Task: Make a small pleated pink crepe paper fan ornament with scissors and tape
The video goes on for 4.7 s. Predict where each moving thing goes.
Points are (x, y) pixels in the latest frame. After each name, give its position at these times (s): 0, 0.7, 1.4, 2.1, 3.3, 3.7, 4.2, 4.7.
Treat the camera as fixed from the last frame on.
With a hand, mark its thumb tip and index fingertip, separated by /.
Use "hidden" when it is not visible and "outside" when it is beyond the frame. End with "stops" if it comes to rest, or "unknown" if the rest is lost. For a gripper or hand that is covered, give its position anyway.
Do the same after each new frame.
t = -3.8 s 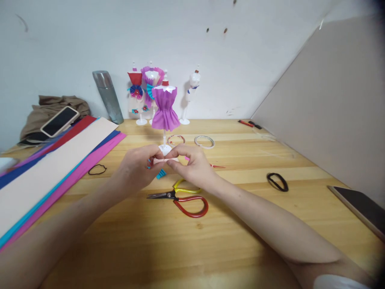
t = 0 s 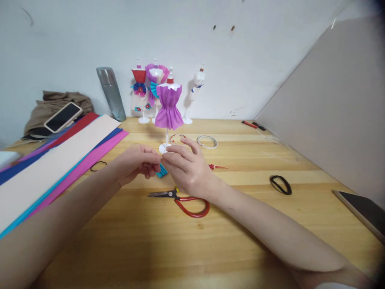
pale pink pleated crepe paper piece: (161, 157) (169, 156) (170, 162) (168, 158) (163, 156) stops
left hand: (164, 161)/(159, 166) (171, 159)/(165, 161) (175, 166)/(166, 168) (170, 162)/(165, 165) (169, 154)/(165, 161) (168, 155)/(163, 162) (169, 160)/(161, 165) (172, 162)/(161, 165)
right hand: (168, 163)/(162, 167) (173, 161)/(165, 144) (174, 164)/(173, 169) (174, 156)/(174, 163) (164, 167)/(172, 164) (167, 162)/(167, 166) (168, 164)/(171, 168) (168, 161)/(171, 166)

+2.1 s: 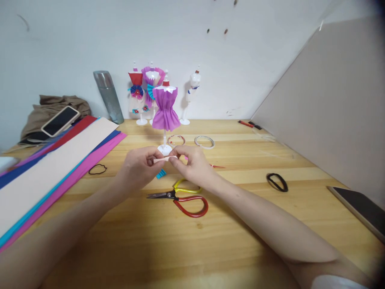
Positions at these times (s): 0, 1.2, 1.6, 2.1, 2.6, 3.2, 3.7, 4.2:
left hand: (168, 162)/(163, 166) (166, 155)/(163, 162) (166, 156)/(161, 163) (166, 161)/(159, 166) (169, 163)/(159, 167) (171, 167)/(163, 169) (167, 154)/(160, 160) (169, 154)/(163, 162)
right hand: (171, 157)/(172, 164) (162, 168)/(170, 165) (165, 163)/(165, 167) (166, 165)/(169, 169) (166, 162)/(169, 167) (165, 157)/(170, 163) (169, 149)/(174, 159) (166, 161)/(168, 164)

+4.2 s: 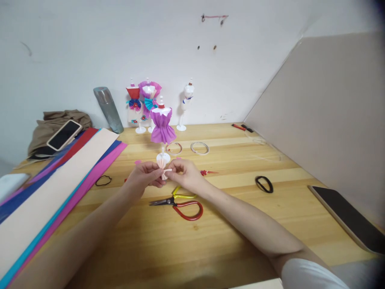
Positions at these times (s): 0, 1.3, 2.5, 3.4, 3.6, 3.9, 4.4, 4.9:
pale pink pleated crepe paper piece: (164, 170) (165, 175) (166, 173) (170, 178) (170, 178) (167, 172) (165, 173) (168, 175)
left hand: (168, 170)/(163, 175) (165, 179)/(166, 179) (161, 173)/(159, 177) (167, 176)/(168, 186) (167, 177)/(168, 188) (162, 173)/(162, 178) (166, 175)/(162, 177) (170, 175)/(165, 185)
right hand: (165, 173)/(168, 175) (167, 176)/(161, 164) (170, 177)/(163, 175) (174, 181)/(173, 181) (174, 181)/(173, 181) (170, 180)/(161, 176) (170, 176)/(162, 162) (173, 177)/(170, 179)

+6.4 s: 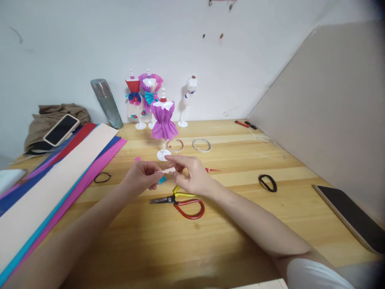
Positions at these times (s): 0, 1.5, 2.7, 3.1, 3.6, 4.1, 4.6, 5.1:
pale pink pleated crepe paper piece: (165, 171) (167, 171) (170, 178) (169, 174) (170, 181) (169, 170) stops
left hand: (167, 175)/(163, 180) (164, 176)/(167, 163) (162, 178)/(169, 182) (159, 174)/(168, 177) (164, 178)/(171, 181) (163, 171)/(164, 171) (164, 173)/(169, 164) (167, 173)/(165, 178)
right hand: (174, 176)/(163, 162) (171, 172)/(173, 174) (173, 182)/(174, 181) (170, 177)/(168, 174) (172, 182)/(173, 178) (173, 173)/(167, 164) (169, 171)/(172, 174) (169, 174)/(171, 176)

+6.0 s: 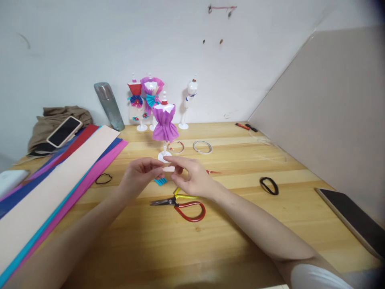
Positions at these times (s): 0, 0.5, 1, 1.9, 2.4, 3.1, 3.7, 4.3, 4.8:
pale pink pleated crepe paper piece: (167, 169) (165, 169) (166, 168) (167, 168) (171, 178) (170, 171) (170, 170) (166, 171) (163, 169)
left hand: (165, 169)/(164, 167) (162, 171)/(165, 169) (159, 167)/(162, 169) (159, 168)/(163, 167) (165, 175)/(170, 177) (164, 173)/(167, 174) (166, 170)/(165, 164) (170, 172)/(164, 171) (165, 167)/(161, 168)
right hand: (172, 174)/(161, 161) (170, 171)/(166, 170) (169, 169)/(168, 162) (169, 172)/(166, 159) (168, 171)/(170, 167) (173, 163)/(171, 165) (171, 174)/(181, 176) (167, 174)/(178, 178) (166, 173)/(174, 175)

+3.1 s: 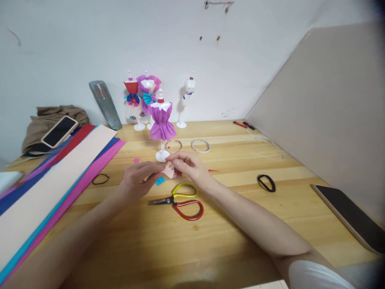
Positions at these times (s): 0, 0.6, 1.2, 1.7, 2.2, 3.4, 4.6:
pale pink pleated crepe paper piece: (167, 170) (168, 169) (163, 170) (160, 168) stops
left hand: (161, 172)/(164, 173) (163, 170)/(162, 164) (167, 172)/(162, 170) (162, 166)/(159, 167) stops
right hand: (170, 162)/(168, 164) (168, 174)/(179, 175) (164, 174)/(176, 177) (164, 172)/(171, 174) (162, 172)/(169, 173) (163, 174)/(170, 176) (167, 172)/(166, 176)

